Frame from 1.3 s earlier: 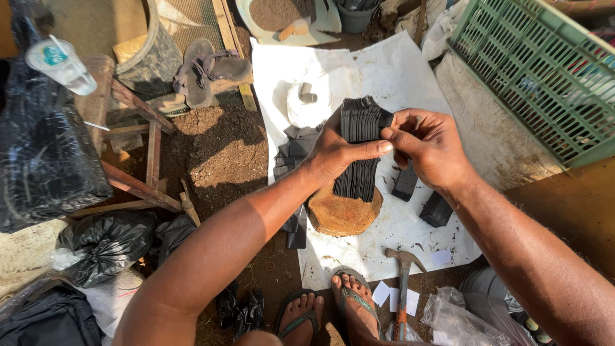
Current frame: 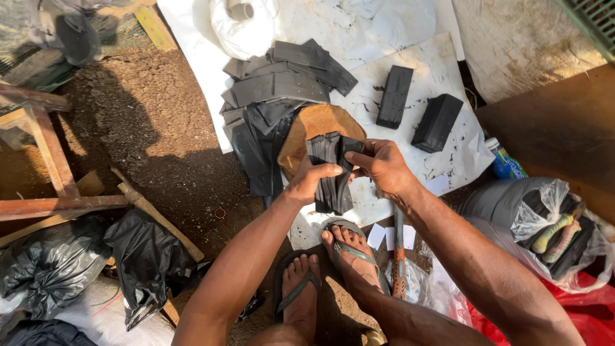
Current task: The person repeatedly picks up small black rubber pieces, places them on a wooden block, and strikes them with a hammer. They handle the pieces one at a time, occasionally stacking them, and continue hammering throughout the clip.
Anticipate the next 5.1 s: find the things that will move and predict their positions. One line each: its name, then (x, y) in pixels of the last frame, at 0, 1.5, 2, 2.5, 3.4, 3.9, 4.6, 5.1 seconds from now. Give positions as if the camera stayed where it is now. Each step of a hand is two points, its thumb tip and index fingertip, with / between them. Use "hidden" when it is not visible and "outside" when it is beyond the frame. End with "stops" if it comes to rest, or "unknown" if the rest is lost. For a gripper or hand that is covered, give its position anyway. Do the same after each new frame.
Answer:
stack of folded black plastic pieces: (330, 173) (332, 159) (331, 158) (329, 157) (328, 159) (327, 161) (324, 168) (321, 169)
folded black plastic piece: (350, 163) (356, 176) stops
left hand: (336, 169)/(345, 158) (349, 159)/(346, 141) (347, 158)/(343, 141) (345, 158)/(344, 144) (341, 158)/(342, 147) (340, 156)/(342, 150) (337, 158)/(336, 152) (337, 166)/(340, 157)

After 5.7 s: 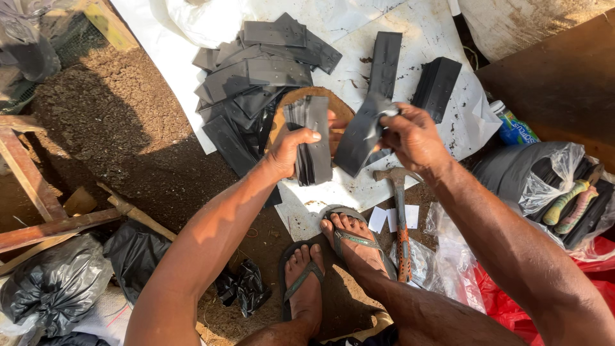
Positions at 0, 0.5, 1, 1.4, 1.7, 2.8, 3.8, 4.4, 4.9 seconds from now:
stack of folded black plastic pieces: (310, 140) (313, 151) (313, 153) (310, 156) (312, 156) (309, 153) (315, 146) stops
claw hammer with orange handle: (402, 224) (402, 224) (402, 224) (402, 224) (404, 230) (416, 245) stops
folded black plastic piece: (363, 135) (384, 145) (403, 137) (396, 133) (396, 133) (386, 147) hidden hidden hidden
left hand: (313, 136)/(329, 117) (326, 148)/(329, 127) (328, 152)/(331, 132) (327, 154)/(327, 135) (328, 155)/(330, 135) (324, 144)/(326, 128) (329, 134)/(326, 119) (328, 139)/(331, 122) (324, 129)/(328, 125)
right hand: (384, 122)/(377, 112) (408, 141)/(408, 134) (413, 129)/(402, 118) (400, 176)/(416, 174) (393, 209)/(409, 203) (394, 164)/(408, 160) (333, 130)/(334, 126) (337, 128)/(336, 130) (337, 126)/(337, 130)

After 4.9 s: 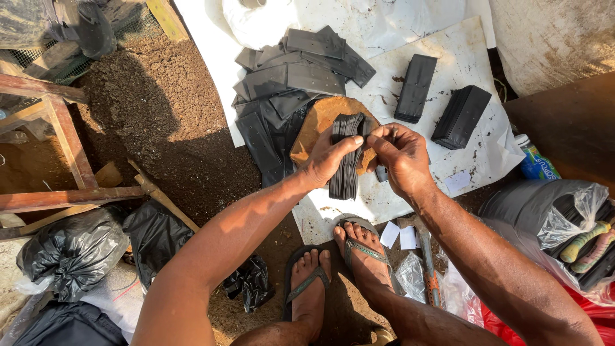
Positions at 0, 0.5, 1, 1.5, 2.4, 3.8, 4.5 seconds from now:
stack of folded black plastic pieces: (345, 157) (345, 157) (336, 156) (330, 148) (362, 165) (360, 165) (349, 161)
folded black plastic piece: hidden (370, 134) (360, 151) (419, 146) hidden (420, 144) (420, 144)
folded black plastic piece: hidden hidden hidden hidden hidden (399, 146) (404, 166)
left hand: (358, 138)/(362, 134) (363, 153)/(363, 135) (343, 144)/(357, 151) (340, 138)/(352, 126) (385, 172)/(381, 144) (381, 167)/(380, 150) (350, 143)/(376, 147)
right hand: (373, 137)/(372, 140) (367, 142)/(368, 148) (374, 141)/(369, 142) (451, 147)/(445, 143) (385, 153)/(389, 149) (381, 150)/(380, 155) (419, 166)/(410, 160)

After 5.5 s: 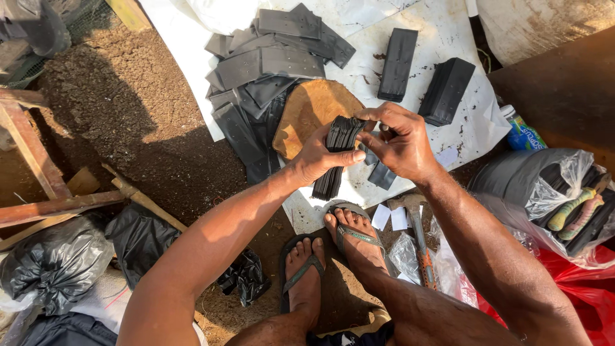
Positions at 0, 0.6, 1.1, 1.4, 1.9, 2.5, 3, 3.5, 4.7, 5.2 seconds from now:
stack of folded black plastic pieces: (335, 157) (336, 157) (330, 159) (330, 160) (323, 152) (326, 155) (332, 162) (318, 154) (327, 160) (331, 159)
folded black plastic piece: hidden hidden hidden (367, 144) (361, 155) (421, 185) (358, 176) (372, 204) (404, 179) (412, 171)
left hand: (360, 156)/(363, 140) (361, 153)/(358, 142) (351, 139)/(352, 146) (350, 141)/(352, 148) (331, 120)/(347, 138) (345, 147)/(343, 138) (352, 155)/(356, 140) (327, 138)/(336, 129) (333, 151)/(345, 143) (336, 149)/(350, 142)
right hand: (357, 135)/(357, 115) (361, 135)/(364, 118) (358, 143)/(365, 132) (356, 150)/(362, 142) (376, 169)/(381, 159) (420, 176)/(406, 160) (370, 157)/(366, 137) (362, 199)/(378, 180) (409, 172)/(412, 165) (428, 173)/(445, 172)

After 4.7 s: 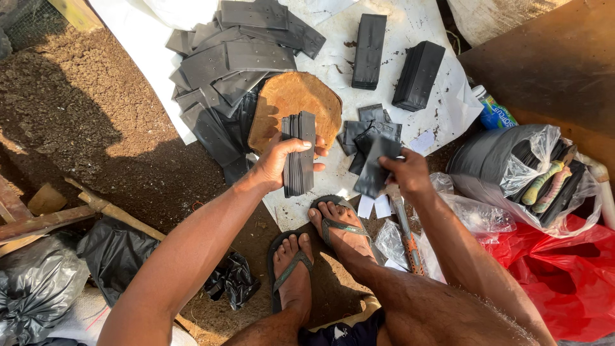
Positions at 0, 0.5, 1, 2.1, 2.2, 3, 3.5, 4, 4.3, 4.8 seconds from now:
stack of folded black plastic pieces: (299, 154) (303, 153) (312, 154) (306, 153) (309, 151) (321, 150) (316, 150) (318, 154) stops
claw hammer with orange handle: (406, 233) (406, 233) (406, 233) (406, 233) (406, 233) (406, 233) (407, 230) (397, 245) stops
folded black plastic piece: hidden hidden hidden (348, 153) (355, 155) (379, 151) (377, 150) hidden hidden hidden
left hand: (304, 145)/(316, 135) (307, 143)/(321, 134) (317, 145)/(327, 140) (309, 142)/(312, 142) (308, 143)/(321, 132) (323, 139)/(337, 135) (319, 139)/(323, 133) (331, 149)/(332, 137) (327, 151)/(330, 146) (326, 154)/(329, 148)
right hand: (384, 159)/(386, 152) (402, 158)/(418, 156) (320, 163)/(332, 141) (347, 149)/(354, 148) (355, 151)/(361, 153) (383, 153)/(380, 146) (393, 193)/(406, 177) (352, 154)/(354, 147) (354, 145)/(351, 146) (358, 147)/(362, 148)

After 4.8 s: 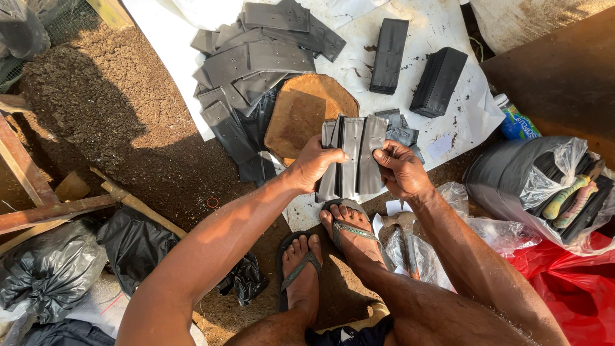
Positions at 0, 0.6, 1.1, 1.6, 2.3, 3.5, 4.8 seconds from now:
folded black plastic piece: (372, 155) (412, 158) (411, 142) stops
left hand: (345, 157)/(349, 151) (347, 147)/(361, 143) (359, 148)/(355, 139) (342, 135)/(348, 139) (350, 141)/(347, 136) (354, 141)/(352, 133) (353, 143)/(354, 139)
right hand: (377, 152)/(381, 154) (418, 160)/(423, 163) (357, 161)/(361, 151) (358, 157)/(362, 149) (363, 150)/(364, 148) (361, 149)/(364, 144) (361, 152)/(367, 148)

